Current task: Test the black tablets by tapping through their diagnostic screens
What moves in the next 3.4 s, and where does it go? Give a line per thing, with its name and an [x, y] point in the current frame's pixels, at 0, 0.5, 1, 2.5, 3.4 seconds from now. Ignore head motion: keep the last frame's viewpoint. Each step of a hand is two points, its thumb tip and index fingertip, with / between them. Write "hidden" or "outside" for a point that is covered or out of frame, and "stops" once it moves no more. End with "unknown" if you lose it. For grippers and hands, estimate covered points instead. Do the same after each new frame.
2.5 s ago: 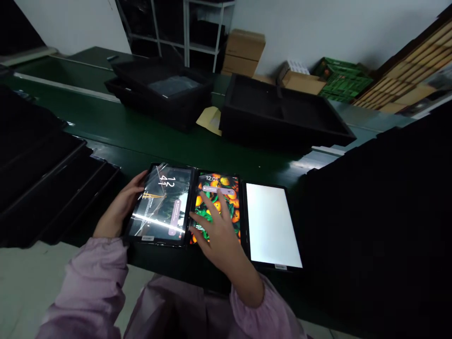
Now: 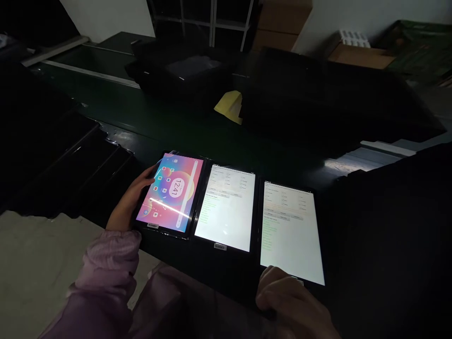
right hand: [273, 314]/[260, 293] [253, 286]/[241, 275] [257, 286]/[245, 274] [167, 229]/[171, 223] [249, 244]/[243, 243]

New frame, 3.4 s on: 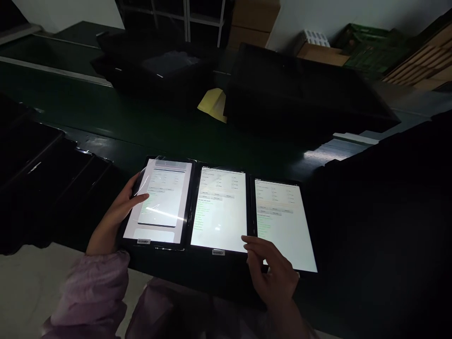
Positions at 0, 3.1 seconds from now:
left hand: [151, 190]/[142, 172] [134, 201]/[130, 184]
right hand: [249, 249]/[243, 250] [269, 263]/[258, 257]

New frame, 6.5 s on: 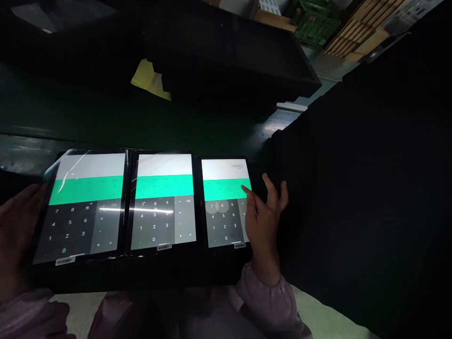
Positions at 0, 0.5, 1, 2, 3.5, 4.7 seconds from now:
right hand: [248, 195]/[239, 189] [248, 195]/[238, 188] [182, 202]/[178, 189] [158, 217]/[153, 213] [136, 215]/[137, 202] [64, 241]/[66, 228]

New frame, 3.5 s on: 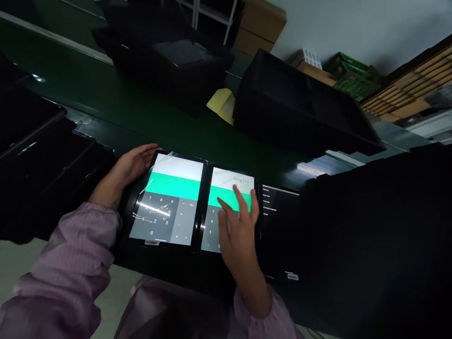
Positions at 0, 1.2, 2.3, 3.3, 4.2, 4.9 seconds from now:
left hand: [148, 148]/[157, 146] [152, 195]/[155, 151] [157, 173]/[140, 137] [160, 169]/[156, 145] [160, 160]/[154, 142] [156, 161]/[155, 144]
right hand: [222, 212]/[215, 200] [160, 216]/[155, 205] [192, 199]/[188, 190] [263, 209]/[254, 198] [291, 215]/[281, 205] [298, 219]/[284, 210]

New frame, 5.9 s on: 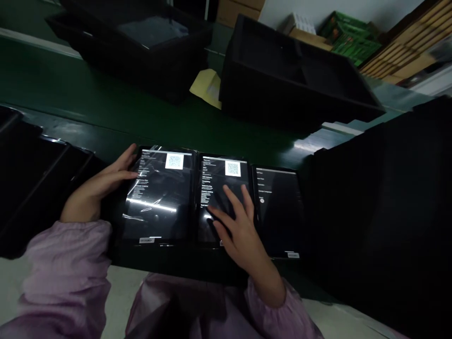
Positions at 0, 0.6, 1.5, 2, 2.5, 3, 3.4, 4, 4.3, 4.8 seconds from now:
left hand: [141, 171]/[136, 143] [142, 182]/[138, 143] [145, 161]/[146, 145] [145, 159]/[145, 146] [143, 157]/[140, 142] [143, 160]/[141, 142] [142, 171]/[142, 143] [136, 159]/[135, 140] [123, 159]/[123, 147] [140, 172]/[137, 160]
right hand: [217, 221]/[209, 208] [246, 210]/[237, 203] [244, 206]/[236, 199] [227, 183]/[225, 173] [284, 185]/[271, 182] [260, 192]/[249, 182] [236, 191]/[228, 183] [283, 199]/[271, 191] [318, 205]/[298, 194] [336, 225]/[321, 210]

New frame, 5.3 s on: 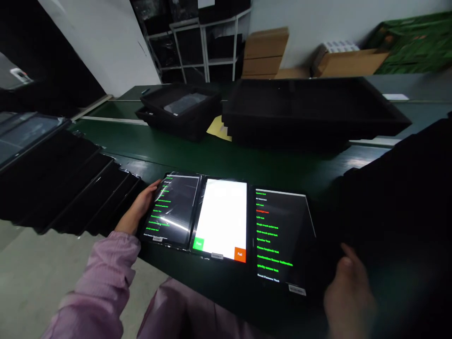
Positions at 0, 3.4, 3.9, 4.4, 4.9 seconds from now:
black tray holding three switched-off tablets: [25, 134] outside outside [7, 175] [1, 202]
left hand: [160, 186]/[164, 181] [2, 184]/[38, 175] [56, 194]/[103, 189] [15, 228]/[47, 205] outside

